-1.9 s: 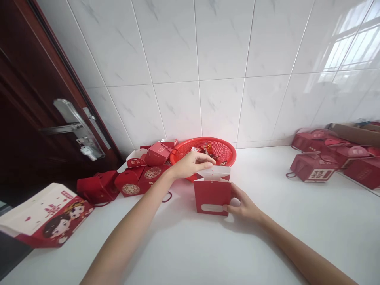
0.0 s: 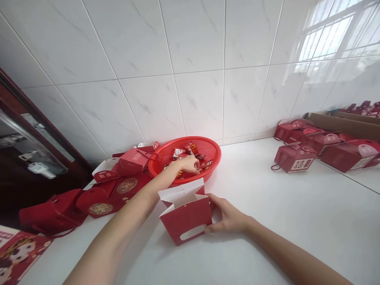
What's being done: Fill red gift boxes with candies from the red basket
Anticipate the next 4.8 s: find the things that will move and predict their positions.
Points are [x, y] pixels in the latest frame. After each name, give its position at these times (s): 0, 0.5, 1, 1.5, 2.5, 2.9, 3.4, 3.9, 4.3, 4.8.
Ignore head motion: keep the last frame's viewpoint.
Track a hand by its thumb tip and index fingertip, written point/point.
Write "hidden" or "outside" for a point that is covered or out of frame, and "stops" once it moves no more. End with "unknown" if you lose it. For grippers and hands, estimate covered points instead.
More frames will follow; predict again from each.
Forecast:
long dark red snack packet: hidden hidden [199, 160] [191, 160] [199, 158] [206, 165] [228, 175] [222, 180] stops
right hand: [206, 236]/[197, 202] [206, 235]/[196, 203] [205, 235]/[195, 202] [204, 233]/[195, 202] [211, 224]/[197, 197] [233, 175]/[214, 177] [224, 186]/[220, 186] [217, 190]/[218, 191] stops

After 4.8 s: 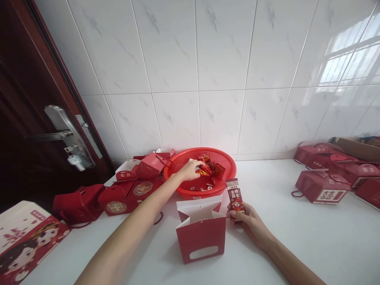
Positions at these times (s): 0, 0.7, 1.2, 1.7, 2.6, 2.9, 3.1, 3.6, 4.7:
left hand: [197, 174]/[206, 167] [205, 191]/[209, 188] unknown

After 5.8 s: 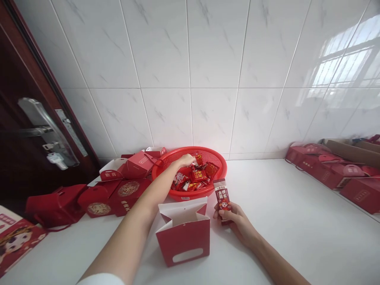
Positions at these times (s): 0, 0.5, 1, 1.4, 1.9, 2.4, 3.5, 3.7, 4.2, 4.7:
long dark red snack packet: [223, 200] [223, 200] [223, 200] [225, 196] [213, 162] [202, 163] [207, 161] [207, 158] stops
red and yellow snack packet: [199, 160] [198, 160] [198, 159] [200, 156] [201, 159] [207, 154] [213, 155] stops
small red candy with round white label: hidden hidden hidden hidden hidden hidden [184, 175] [192, 164] [200, 155] [204, 157]
left hand: [195, 162]/[195, 166] [191, 166]/[194, 158] [194, 161]/[191, 162] [195, 152]/[196, 151] [193, 154]/[194, 151] [200, 156]/[202, 151] [184, 181]/[181, 176] [195, 167]/[188, 168] [202, 159]/[200, 156] [206, 161]/[203, 157]
right hand: [218, 210]/[217, 209] [219, 210]/[216, 210] [219, 210]/[216, 210] [223, 200]/[217, 204] [215, 167]/[217, 170] [204, 157]/[198, 156] [206, 156]/[205, 157] [206, 156]/[207, 155] stops

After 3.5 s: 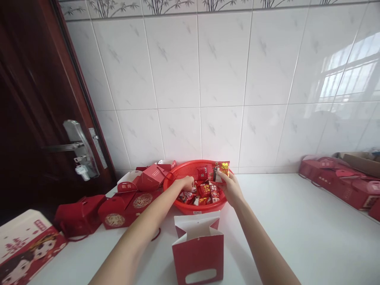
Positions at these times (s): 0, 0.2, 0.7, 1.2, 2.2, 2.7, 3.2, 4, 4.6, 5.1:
small red candy with round white label: [194, 188] [202, 177] [210, 169] [214, 170] stops
left hand: [194, 195]/[192, 190] [205, 180]/[198, 181] [213, 173]/[210, 169] [216, 174]/[213, 170] [207, 204]/[209, 199] [208, 208]/[205, 201] [211, 185]/[202, 189] [211, 175]/[208, 171] [199, 204]/[201, 198] [198, 192]/[203, 188]

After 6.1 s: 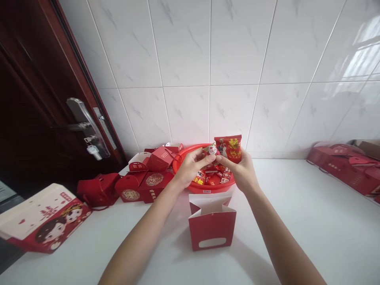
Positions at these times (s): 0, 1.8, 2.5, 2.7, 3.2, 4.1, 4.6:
long dark red snack packet: [223, 149] hidden hidden hidden hidden [192, 196] [191, 193]
red and yellow snack packet: [230, 148] [214, 181] [206, 186] [207, 184] hidden hidden hidden
small red candy with round white label: [212, 150] hidden [191, 215] [193, 212] [197, 205] [217, 173] [214, 176]
right hand: [217, 156]/[220, 147] [214, 186]/[215, 191] [211, 187]/[215, 191] [210, 185]/[217, 191] [205, 179]/[208, 191] [209, 175]/[218, 176] [211, 177]/[215, 174]

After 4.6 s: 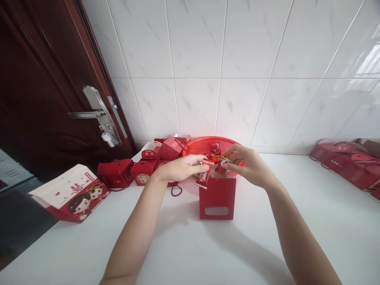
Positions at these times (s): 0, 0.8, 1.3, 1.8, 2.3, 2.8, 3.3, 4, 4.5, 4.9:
long dark red snack packet: [204, 176] [204, 176] [206, 177] [208, 173] [219, 160] [218, 167] hidden hidden hidden hidden
left hand: [215, 167]/[212, 172] [216, 166]/[212, 171] [217, 167]/[215, 169] [216, 163]/[215, 166] [214, 168]/[217, 166] [213, 172]/[216, 166] [209, 177]/[216, 167] [211, 170]/[214, 164] stops
right hand: [222, 163]/[225, 161] [216, 166]/[217, 175] [209, 170]/[207, 161] [213, 165]/[215, 164] [229, 156]/[230, 158] [226, 160]/[226, 163] [218, 171]/[214, 176] [224, 164]/[227, 163] [220, 166]/[218, 160] [222, 170]/[219, 168]

